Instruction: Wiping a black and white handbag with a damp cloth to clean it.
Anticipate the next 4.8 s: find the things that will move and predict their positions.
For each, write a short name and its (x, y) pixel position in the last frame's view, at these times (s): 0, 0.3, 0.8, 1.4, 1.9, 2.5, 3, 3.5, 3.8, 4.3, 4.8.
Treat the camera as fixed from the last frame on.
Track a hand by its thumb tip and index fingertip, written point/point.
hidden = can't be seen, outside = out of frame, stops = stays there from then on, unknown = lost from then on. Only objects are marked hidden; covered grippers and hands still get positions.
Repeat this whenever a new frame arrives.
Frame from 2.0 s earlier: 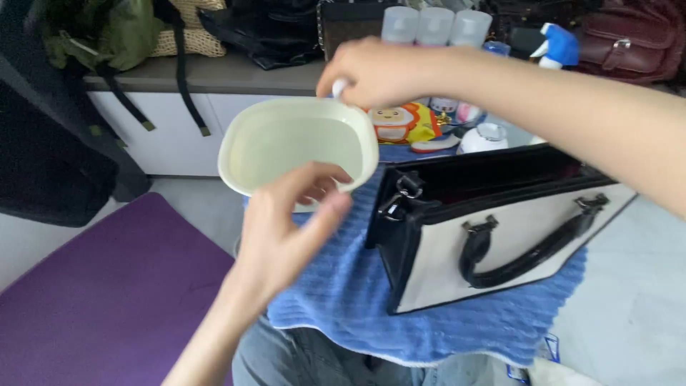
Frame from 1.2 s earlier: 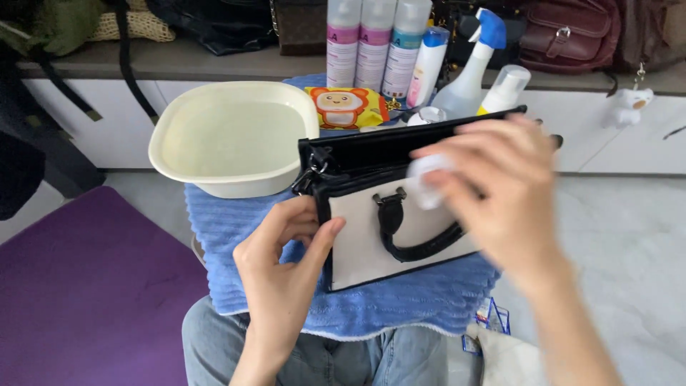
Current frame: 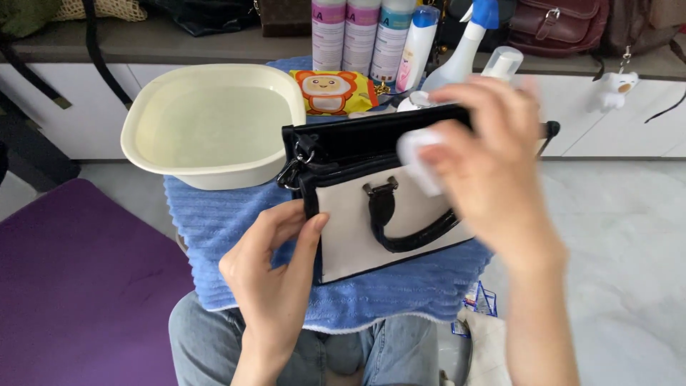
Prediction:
small white cleaning cloth: (421, 159) (526, 141) (323, 194) (340, 226) (324, 271) (318, 282) (331, 284) (322, 267) (339, 259) (379, 260) (442, 262)
left hand: (320, 215)/(305, 207) (321, 215)/(304, 208) (316, 217)/(317, 219) (231, 223)/(313, 223) (239, 224)/(312, 224) (290, 221)/(320, 229) (318, 231)/(314, 236) (296, 227)/(321, 224) (315, 234)/(318, 230) (322, 237)/(317, 229) (322, 237)/(318, 227)
right hand: (419, 146)/(426, 134) (544, 139)/(529, 131) (313, 192)/(307, 147) (347, 236)/(339, 219) (332, 282)/(313, 270) (328, 288)/(313, 273) (348, 292)/(328, 280) (322, 274)/(319, 263) (350, 259)/(343, 249) (371, 263)/(389, 261) (447, 287)/(444, 286)

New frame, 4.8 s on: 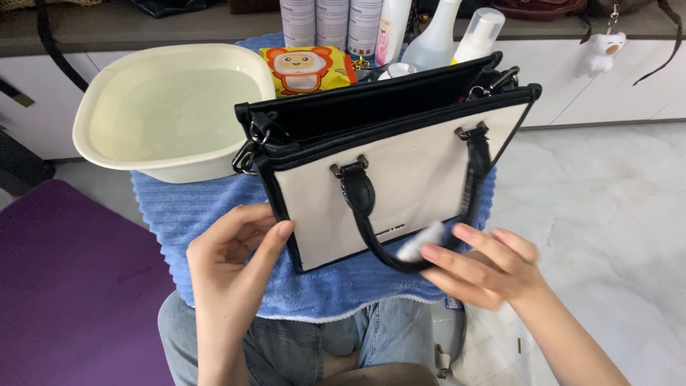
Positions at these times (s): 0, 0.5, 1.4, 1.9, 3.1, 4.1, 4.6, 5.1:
small white cleaning cloth: (422, 242) (442, 50) (351, 134) (379, 166) (351, 36) (482, 112) (371, 203) (333, 252)
left hand: (289, 225)/(285, 214) (289, 225)/(285, 214) (288, 223)/(288, 214) (390, 57)/(347, 102) (380, 89)/(353, 113) (377, 89)/(366, 108) (377, 91)/(369, 100) (382, 92)/(379, 102)
right hand: (428, 268)/(426, 267) (466, 47)/(452, 37) (349, 132)/(327, 117) (383, 134)/(371, 124) (391, 19)/(386, 10) (529, 102)/(516, 72) (380, 213)/(379, 192) (345, 278)/(336, 271)

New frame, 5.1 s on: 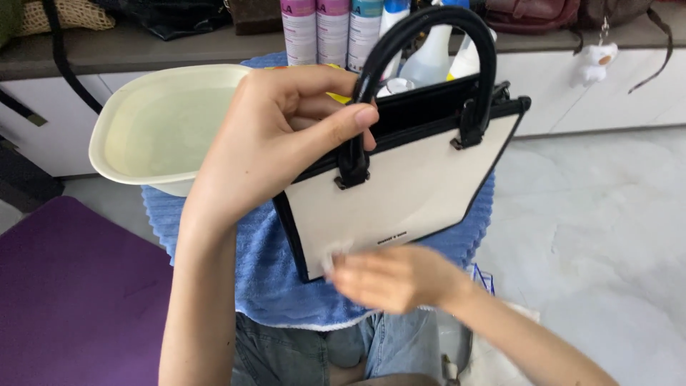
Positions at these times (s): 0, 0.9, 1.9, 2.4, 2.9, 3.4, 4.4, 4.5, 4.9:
small white cleaning cloth: (336, 261) (357, 227) (448, 218) (357, 240) (341, 229) (333, 237) (361, 218) (390, 196) (347, 219)
black and white handbag: (386, 179) (387, 177) (382, 179) (379, 178) (373, 173) stops
left hand: (376, 110)/(374, 119) (373, 108)/(364, 121) (369, 109)/(366, 118) (361, 108)/(359, 49) unknown
right hand: (347, 285)/(338, 278) (372, 252)/(357, 243) (449, 223)/(439, 214) (361, 242)/(364, 218) (352, 226)/(341, 231) (336, 235)/(325, 244) (364, 222)/(361, 223) (393, 210)/(391, 213) (368, 226)/(364, 216)

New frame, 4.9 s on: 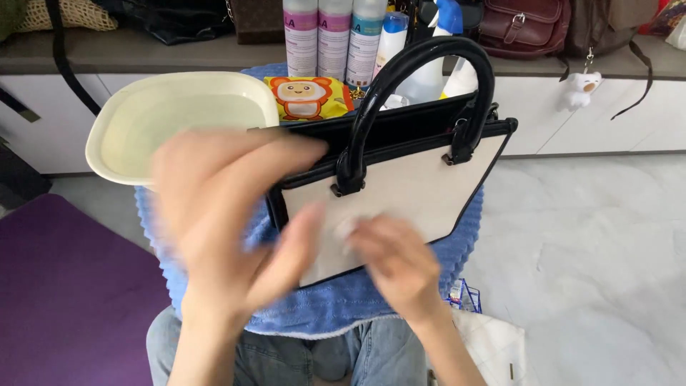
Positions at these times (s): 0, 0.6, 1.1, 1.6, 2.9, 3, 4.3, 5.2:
small white cleaning cloth: (347, 232) hidden hidden hidden (420, 230) (453, 214) (491, 161) (426, 176)
left hand: (293, 226)/(273, 171) (356, 173)/(335, 161) (354, 173)/(334, 165) (356, 174)/(336, 171) (359, 178)/(336, 169) stops
right hand: (367, 239)/(364, 229) (361, 262)/(348, 251) (337, 247)/(320, 231) (326, 253)/(308, 242) (429, 235)/(424, 231) (454, 215)/(450, 214) (489, 179)/(483, 163) (432, 199)/(415, 182)

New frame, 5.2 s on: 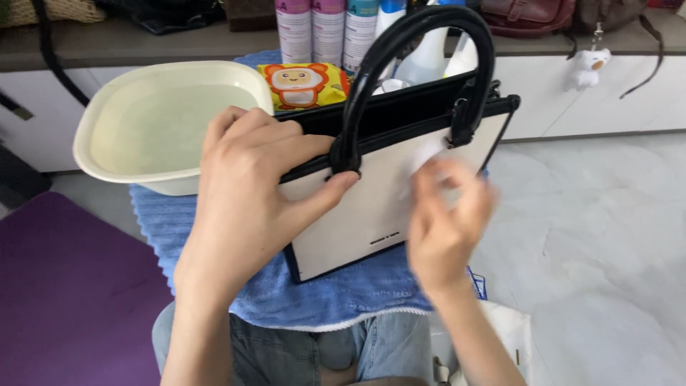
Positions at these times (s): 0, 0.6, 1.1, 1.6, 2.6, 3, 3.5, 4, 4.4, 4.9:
small white cleaning cloth: (427, 161) (394, 211) (448, 184) (322, 260) (361, 233) (274, 295) (281, 283) (348, 212) (311, 273) (409, 203)
left hand: (353, 171)/(329, 152) (352, 173)/(331, 151) (352, 173)/(331, 155) (354, 175)/(333, 156) (350, 170)/(333, 153) (351, 168)/(335, 149) (344, 159)/(332, 161) (344, 161)/(331, 162) (343, 162)/(332, 157) (343, 162)/(336, 165)
right hand: (432, 186)/(415, 168) (412, 223)/(408, 216) (474, 180)/(454, 182) (337, 272)/(320, 261) (354, 239)/(354, 242) (293, 302)/(285, 293) (288, 287)/(287, 281) (350, 225)/(350, 215) (320, 276)/(325, 277) (411, 215)/(412, 205)

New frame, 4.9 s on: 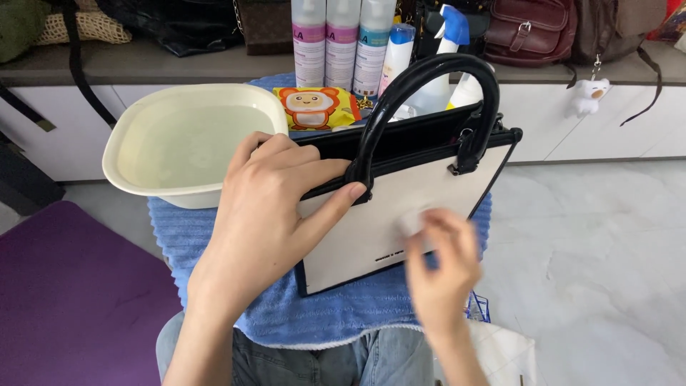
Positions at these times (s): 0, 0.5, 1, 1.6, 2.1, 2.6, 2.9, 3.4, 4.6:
small white cleaning cloth: (415, 222) (366, 253) (381, 236) (483, 188) (396, 219) (371, 230) (307, 273) (344, 234) (409, 138)
left hand: (359, 184)/(350, 186) (357, 186)/(346, 183) (362, 186)/(349, 179) (365, 183)/(350, 178) (365, 182)/(350, 174) (364, 183)/(349, 178) (364, 184)/(349, 178) (361, 184)/(347, 183) (302, 242)/(261, 238)
right hand: (417, 233)/(418, 224) (372, 263)/(370, 254) (389, 247)/(389, 236) (465, 198)/(473, 198) (393, 228)/(396, 225) (373, 239)/(374, 233) (331, 276)/(327, 264) (350, 245)/(348, 238) (429, 152)/(420, 133)

